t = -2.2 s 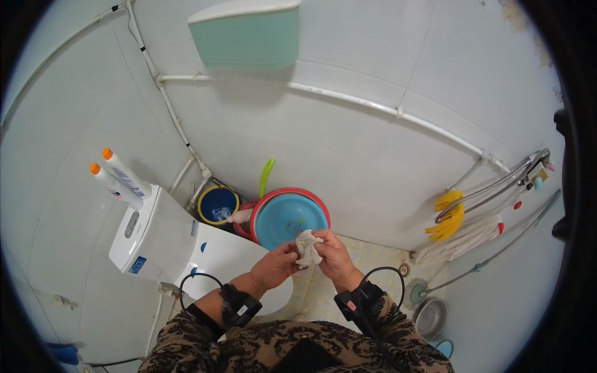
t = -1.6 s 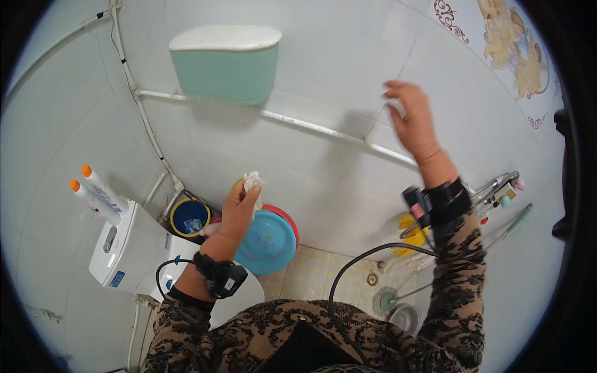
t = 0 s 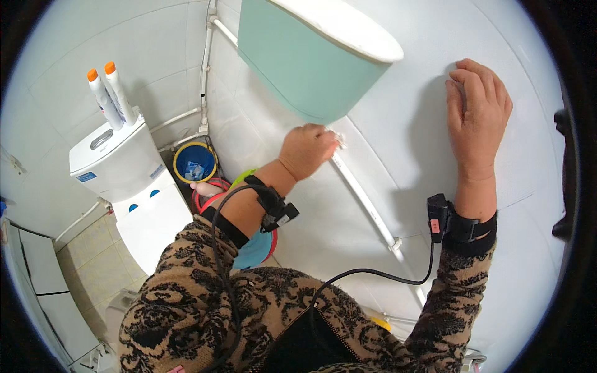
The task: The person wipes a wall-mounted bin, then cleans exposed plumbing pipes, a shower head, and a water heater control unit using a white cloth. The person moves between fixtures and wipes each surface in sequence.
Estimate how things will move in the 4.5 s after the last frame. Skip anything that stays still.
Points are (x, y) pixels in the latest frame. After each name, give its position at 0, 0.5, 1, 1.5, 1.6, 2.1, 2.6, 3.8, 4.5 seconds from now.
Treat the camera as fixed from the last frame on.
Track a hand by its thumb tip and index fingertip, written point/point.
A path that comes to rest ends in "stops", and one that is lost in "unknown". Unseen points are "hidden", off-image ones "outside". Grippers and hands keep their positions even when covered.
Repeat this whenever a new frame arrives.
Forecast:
white cloth: (338, 140) (294, 116) (255, 97) outside outside (421, 52) (330, 13) (418, 77) (381, 71)
left hand: (337, 148)/(331, 143) (294, 106)/(295, 98) (251, 84)/(248, 84) outside outside (403, 71)/(419, 52) (324, 21)/(319, 6) (385, 80)/(401, 66) (370, 53)/(378, 40)
right hand: (455, 79)/(455, 73) (429, 8)/outside (451, 62)/(449, 57) (426, 40)/(415, 36) (413, 43)/(400, 36) (393, 18)/(380, 16) (399, 27)/(383, 26) (393, 22)/(373, 13) (402, 30)/(380, 18)

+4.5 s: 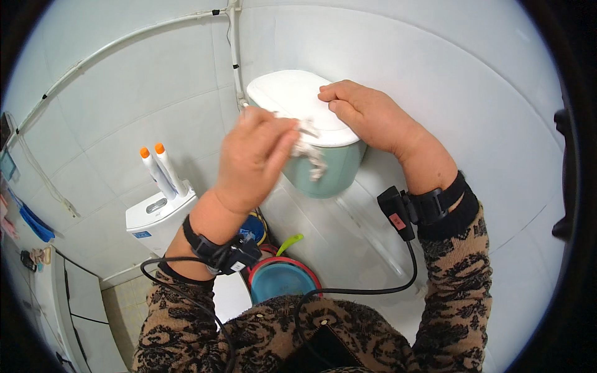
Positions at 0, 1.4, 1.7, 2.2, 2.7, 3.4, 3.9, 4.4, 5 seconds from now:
white cloth: (307, 145) (254, 111) (253, 99) (379, 178) (253, 84) (328, 89) hidden hidden (330, 64)
left hand: (296, 134)/(295, 123) (246, 88)/(248, 88) (239, 89)/(244, 85) (365, 193)/(379, 175) (267, 68)/(261, 76) (332, 82)/(323, 85) (344, 88)/(342, 89) (346, 93)/(338, 87) (330, 46)/(330, 51)
right hand: (333, 99)/(323, 94) (337, 97)/(327, 91) (337, 97)/(328, 92) (339, 101)/(329, 94) (336, 99)/(328, 96) (344, 87)/(337, 70) (348, 81)/(354, 60) (350, 84)/(348, 70) (344, 69)/(353, 48)

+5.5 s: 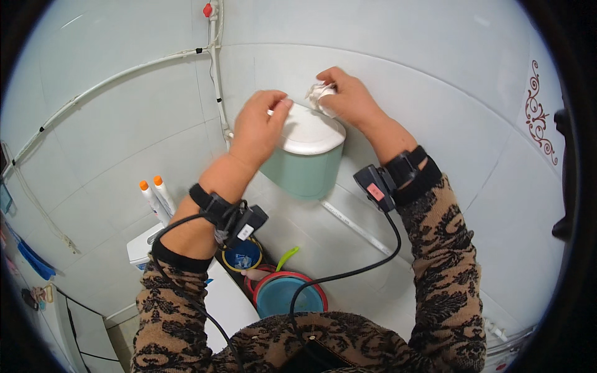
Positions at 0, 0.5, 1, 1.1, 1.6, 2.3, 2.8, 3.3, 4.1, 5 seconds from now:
white cloth: (321, 96) (332, 124) (296, 107) (300, 107) (339, 112) (369, 147) (292, 199) (278, 196) (261, 156) (312, 206)
left hand: (290, 103)/(288, 99) (324, 161)/(318, 138) (328, 175)/(321, 146) (328, 175)/(320, 147) (325, 170)/(316, 141) (323, 164)/(309, 112) (287, 215)/(293, 189) (269, 198)/(264, 179) (267, 162)/(257, 148) (319, 211)/(314, 203)
right hand: (319, 96)/(316, 84) (343, 125)/(334, 119) (299, 105)/(300, 104) (305, 107)/(305, 106) (344, 115)/(346, 109) (369, 157)/(369, 144) (305, 218)/(293, 205) (297, 211)/(290, 199) (324, 161)/(315, 152) (350, 124)/(347, 123)

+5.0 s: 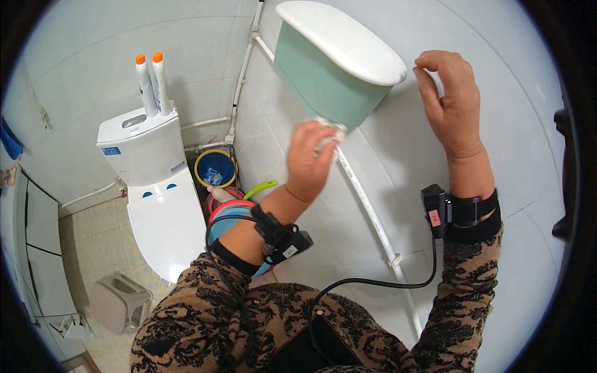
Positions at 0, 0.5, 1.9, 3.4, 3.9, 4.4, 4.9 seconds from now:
white cloth: (329, 134) (313, 125) (289, 66) hidden hidden hidden (281, 65)
left hand: (333, 144)/(334, 131) (313, 130)/(312, 117) (290, 69)/(291, 63) (344, 166)/(353, 155) (312, 114)/(317, 109) (284, 69)/(286, 68) (296, 84)/(299, 81)
right hand: (422, 69)/(424, 65) (434, 73)/(433, 66) (342, 195)/(339, 175) (381, 138)/(382, 130) (382, 146)/(380, 134) (385, 150)/(384, 136) (293, 158)/(287, 152)

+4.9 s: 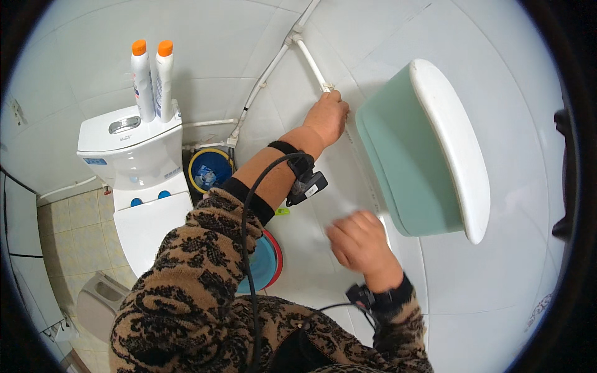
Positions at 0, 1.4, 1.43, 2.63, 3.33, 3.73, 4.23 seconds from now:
white cloth: (328, 89) (318, 66) (319, 67) hidden (332, 84) (303, 48) (328, 88)
left hand: (341, 119)/(344, 115) (317, 59)/(317, 62) (314, 53)/(313, 55) (311, 49)/(309, 46) (322, 77)/(324, 77) (301, 45)/(300, 41) (321, 85)/(323, 79)
right hand: (341, 235)/(339, 233) (323, 125)/(326, 120) (323, 126)/(325, 121) (320, 125)/(321, 120) (319, 120)/(320, 119) stops

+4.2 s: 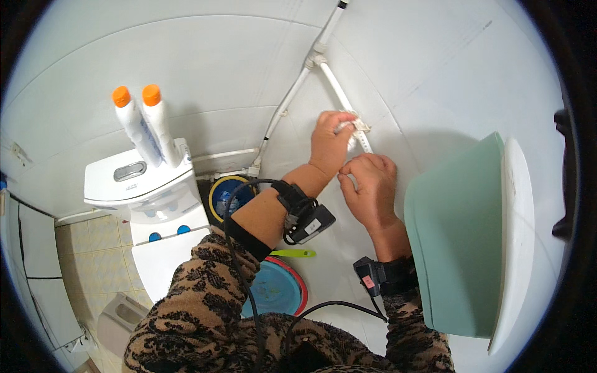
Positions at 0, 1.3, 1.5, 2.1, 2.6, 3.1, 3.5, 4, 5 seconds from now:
white cloth: (356, 129) (275, 103) (316, 30) (313, 40) (242, 266) (329, 300) (379, 308) (397, 283) (411, 325)
left hand: (348, 126)/(350, 117) (277, 100)/(274, 98) (315, 33)/(311, 28) (309, 39)/(300, 33) (240, 252)/(245, 246) (331, 292)/(334, 285) (382, 302)/(388, 295) (401, 270)/(406, 269) (373, 256)/(376, 257)
right hand: (344, 176)/(347, 176) (341, 175)/(343, 174) (340, 173)/(342, 172) (337, 168)/(339, 167) (306, 178)/(310, 175) (337, 304)/(334, 295) (384, 309)/(386, 302) (392, 287)/(398, 288) (410, 328)/(413, 327)

